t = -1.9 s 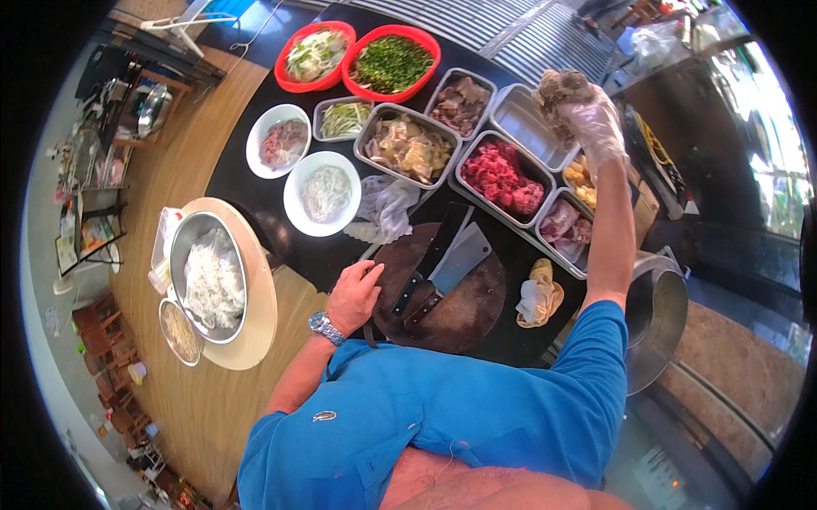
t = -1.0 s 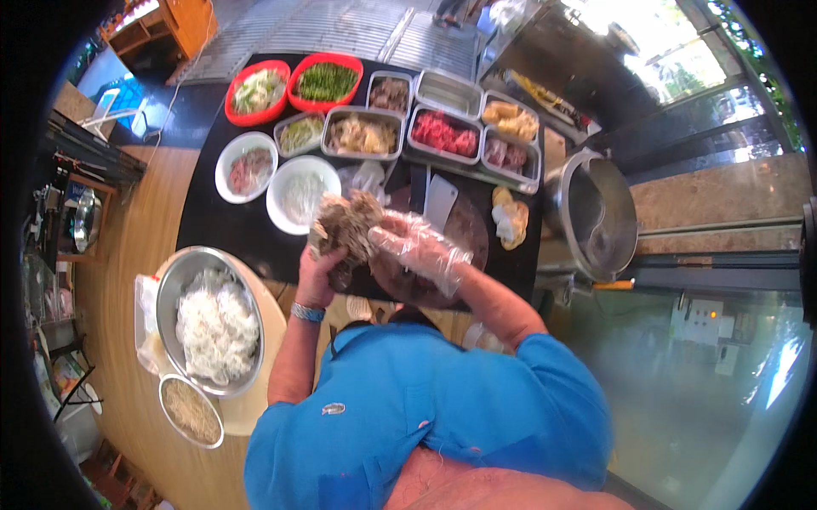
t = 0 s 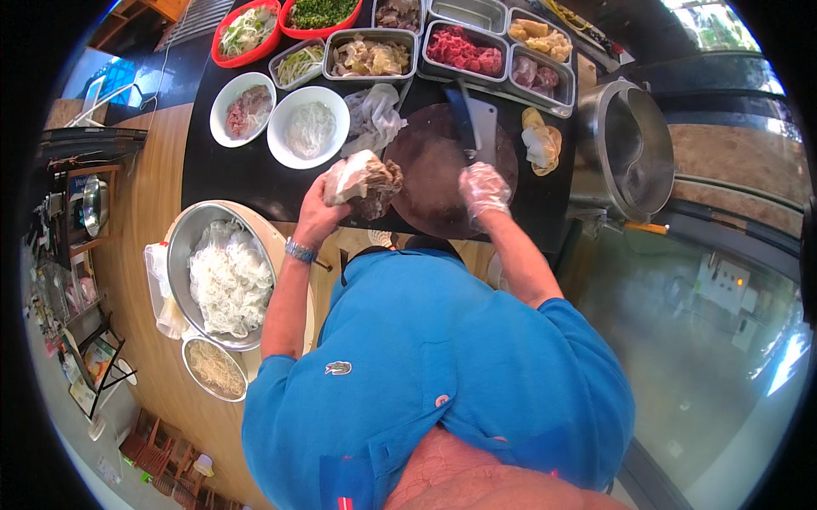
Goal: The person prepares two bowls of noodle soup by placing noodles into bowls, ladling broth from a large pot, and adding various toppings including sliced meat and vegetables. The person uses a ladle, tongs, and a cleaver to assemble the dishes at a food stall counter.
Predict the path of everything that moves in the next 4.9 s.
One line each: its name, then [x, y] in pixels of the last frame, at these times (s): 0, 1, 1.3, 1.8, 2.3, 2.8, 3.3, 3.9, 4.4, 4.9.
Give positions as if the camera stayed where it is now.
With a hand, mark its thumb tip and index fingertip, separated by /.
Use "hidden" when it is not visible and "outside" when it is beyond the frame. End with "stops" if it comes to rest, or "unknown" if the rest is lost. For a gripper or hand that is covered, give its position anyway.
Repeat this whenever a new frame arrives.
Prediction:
large chunk of cooked beef: [364, 182] [461, 155] [465, 147] [460, 140] [460, 138] [457, 135] [455, 132] stops
long black knife: [462, 124] [485, 151] [502, 159] [485, 154] [484, 151] [483, 153] [484, 144] [490, 161] [491, 160] [490, 151]
steel cleaver: [483, 129] [500, 119] stops
left hand: [349, 205]/[344, 167] [458, 155]/[454, 145] [468, 143]/[463, 136] [467, 146]/[462, 140] [467, 143]/[462, 141] stops
right hand: [467, 171]/[474, 177] [493, 203]/[494, 193] [509, 181]/[506, 190] [501, 193]/[492, 210] [499, 188]/[491, 209] [499, 188]/[489, 210] [497, 181]/[486, 206] [503, 193]/[494, 216] [505, 197]/[494, 219] [500, 185]/[489, 207]

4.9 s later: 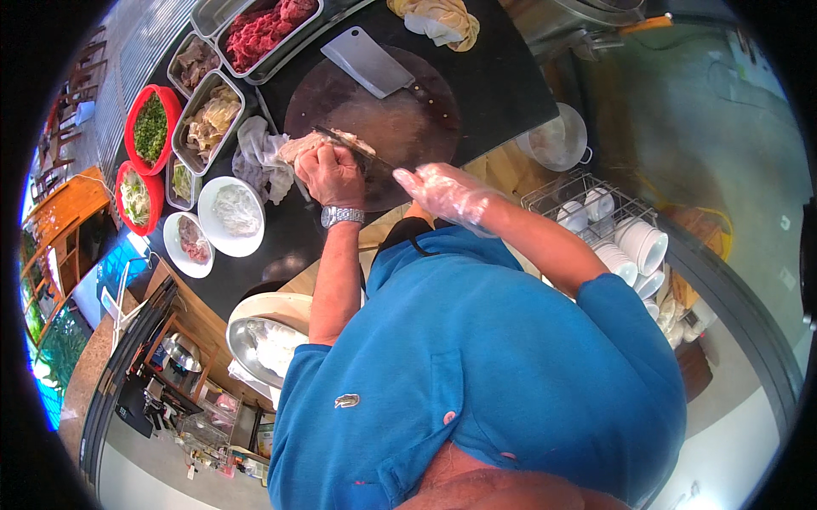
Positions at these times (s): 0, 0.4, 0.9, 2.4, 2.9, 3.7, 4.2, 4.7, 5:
long black knife: [357, 149] [354, 144] [366, 144] [379, 155] [365, 137] [357, 132] [384, 148] [372, 138] [386, 149]
left hand: [336, 148]/[332, 148] [337, 146]/[333, 147] [344, 144]/[339, 146] [350, 142]/[343, 139] [354, 143]/[349, 140] stops
right hand: [399, 175]/[416, 194] [397, 177]/[413, 180] [409, 167]/[421, 186] [424, 177]/[437, 198] [413, 165]/[428, 187] [406, 163]/[419, 179] [422, 172]/[423, 168] [413, 162]/[425, 184] [424, 170]/[437, 193]

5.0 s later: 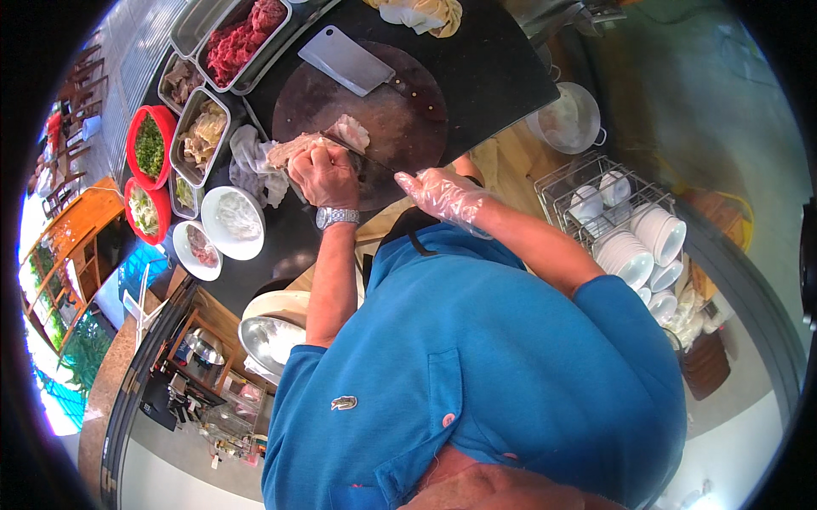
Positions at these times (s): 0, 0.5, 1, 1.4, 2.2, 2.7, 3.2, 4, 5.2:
large chunk of cooked beef: [308, 150] [303, 152] [316, 210] stops
long black knife: [360, 156] [336, 141] [425, 122] [376, 93] [357, 87] [345, 84] stops
thin slices of cooked beef: [350, 133] [350, 133] hidden hidden [191, 230] [195, 291] [205, 300] [211, 276] [225, 270]
left hand: [330, 148]/[324, 149] [322, 152]/[314, 150] [338, 169]/[336, 162] [368, 163]/[365, 161] [182, 253]/[184, 236] [192, 305]/[189, 297] [200, 307]/[197, 295] [216, 314]/[217, 307] [217, 289]/[219, 287]
right hand: [399, 175]/[418, 195] [378, 171]/[399, 185] [420, 181]/[464, 187] [391, 131]/[410, 109] [198, 201]/[205, 191] [185, 309]/[189, 303] [203, 326]/[191, 318] [204, 292]/[206, 283] [200, 283]/[205, 275]

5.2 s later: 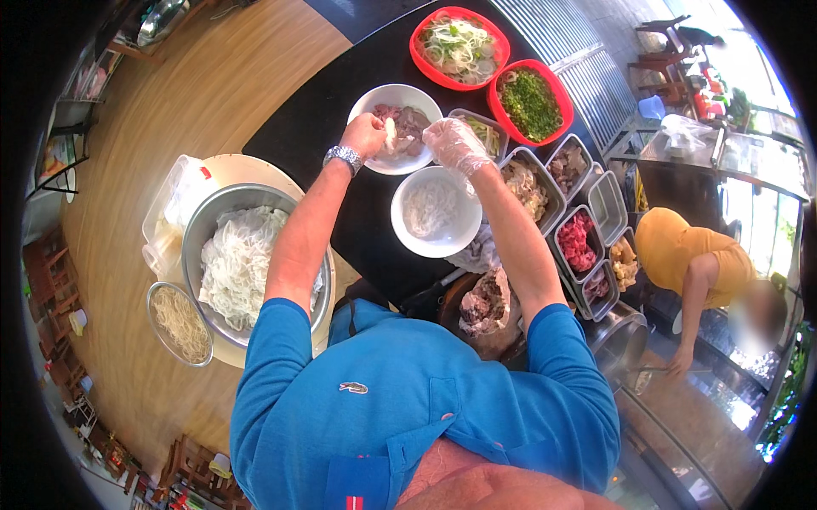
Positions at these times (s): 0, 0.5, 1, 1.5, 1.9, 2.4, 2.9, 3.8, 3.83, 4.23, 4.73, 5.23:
large chunk of cooked beef: [486, 306] [486, 306] [486, 306] [486, 306] [486, 306] [500, 292] [552, 306] [633, 212] [635, 212] [642, 222] stops
left hand: [385, 132]/[380, 129] [386, 140]/[383, 138] [372, 133]/[378, 116] [371, 117]/[370, 114] [374, 108]/[376, 97] [481, 306]/[476, 296] [512, 307]/[504, 294] [556, 183]/[555, 170] [555, 179]/[553, 166] [553, 161]/[536, 161] [563, 179]/[548, 175] [566, 191]/[558, 172]
right hand: [429, 135]/[429, 138] [431, 142]/[431, 145] [390, 145]/[394, 138] [397, 147]/[394, 131] [427, 145]/[425, 133] [514, 305]/[513, 289] [572, 319]/[567, 299] [646, 221]/[642, 209] [643, 223]/[640, 209] [569, 217]/[578, 199] [575, 223]/[573, 214] [583, 226]/[585, 214]

